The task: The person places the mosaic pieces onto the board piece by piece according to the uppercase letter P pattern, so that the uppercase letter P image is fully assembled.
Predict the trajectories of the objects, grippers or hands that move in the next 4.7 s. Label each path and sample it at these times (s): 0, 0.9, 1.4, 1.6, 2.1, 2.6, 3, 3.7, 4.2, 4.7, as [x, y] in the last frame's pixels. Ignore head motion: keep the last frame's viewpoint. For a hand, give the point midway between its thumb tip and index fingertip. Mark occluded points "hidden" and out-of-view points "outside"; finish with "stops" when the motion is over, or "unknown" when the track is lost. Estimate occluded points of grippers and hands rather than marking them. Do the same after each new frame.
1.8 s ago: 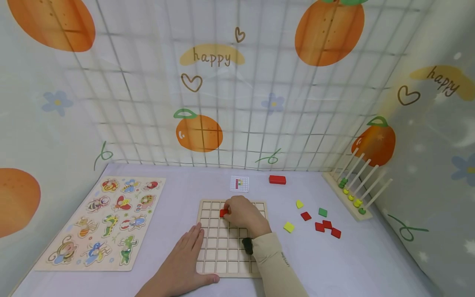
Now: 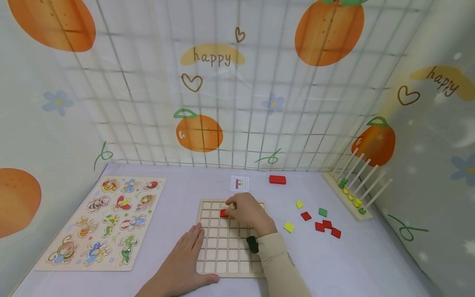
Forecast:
right hand: [225, 208] [263, 199] [291, 200] [300, 203] [309, 209] [308, 214] [308, 216] [306, 219] stops

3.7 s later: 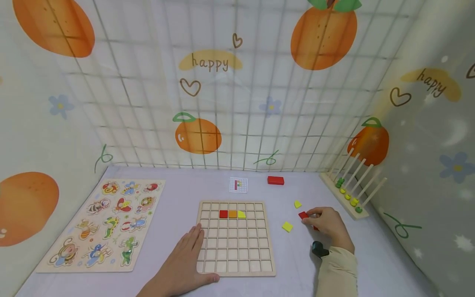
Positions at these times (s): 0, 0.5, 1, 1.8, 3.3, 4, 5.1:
red square mosaic tile: [303, 215] [302, 214] [301, 212] [291, 208] [234, 215] [222, 221] [221, 222]
right hand: [303, 218] [302, 217] [302, 216] [291, 210] [234, 217] [223, 222] [222, 223]

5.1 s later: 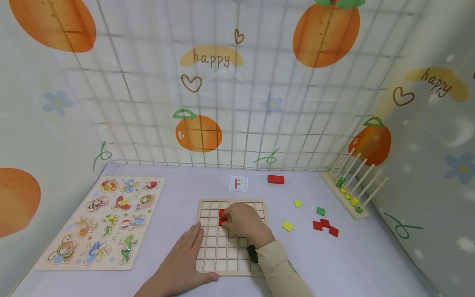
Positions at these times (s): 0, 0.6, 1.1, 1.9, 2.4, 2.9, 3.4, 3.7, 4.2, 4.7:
red square mosaic tile: [333, 231] [333, 231] [333, 231] [333, 231] [333, 231] [333, 230] [333, 229] [334, 228] [336, 223] [331, 218]
right hand: [222, 221] [221, 220] [235, 211] [288, 205] [324, 219] [331, 229] [333, 231] [333, 231] [333, 226] [329, 221]

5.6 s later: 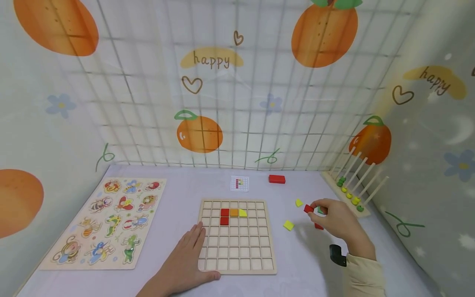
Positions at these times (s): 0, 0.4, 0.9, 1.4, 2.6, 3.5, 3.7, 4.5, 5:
red square mosaic tile: [309, 210] [294, 207] [267, 210] [242, 219] [223, 231] stops
right hand: [308, 212] [293, 210] [267, 215] [242, 221] [224, 233] [242, 220] [256, 215] [318, 213] [326, 221]

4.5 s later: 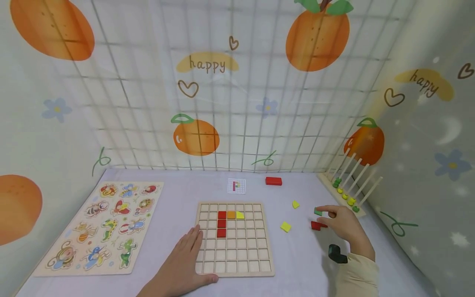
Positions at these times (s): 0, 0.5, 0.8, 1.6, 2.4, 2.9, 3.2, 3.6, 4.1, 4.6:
red square mosaic tile: [323, 225] [323, 225] [323, 222] [323, 218] [293, 210] [269, 212] [250, 218] [237, 223] [224, 234] [220, 239]
right hand: [314, 214] [323, 222] [322, 223] [321, 221] [292, 212] [268, 215] [250, 220] [238, 225] [224, 235] [222, 242]

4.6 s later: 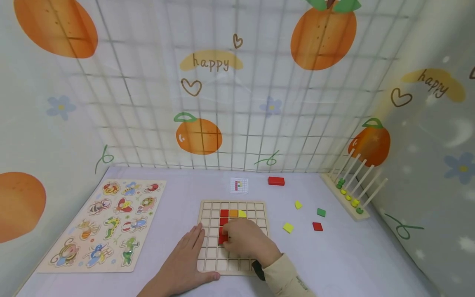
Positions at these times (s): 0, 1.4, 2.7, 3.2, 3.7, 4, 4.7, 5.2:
red square mosaic tile: [318, 226] [318, 226] [318, 226] [317, 227] [316, 224] [315, 220] [306, 216] [290, 215]
right hand: [224, 242] [222, 238] [317, 218] [317, 226] [316, 225] [315, 222] [305, 218] [288, 217]

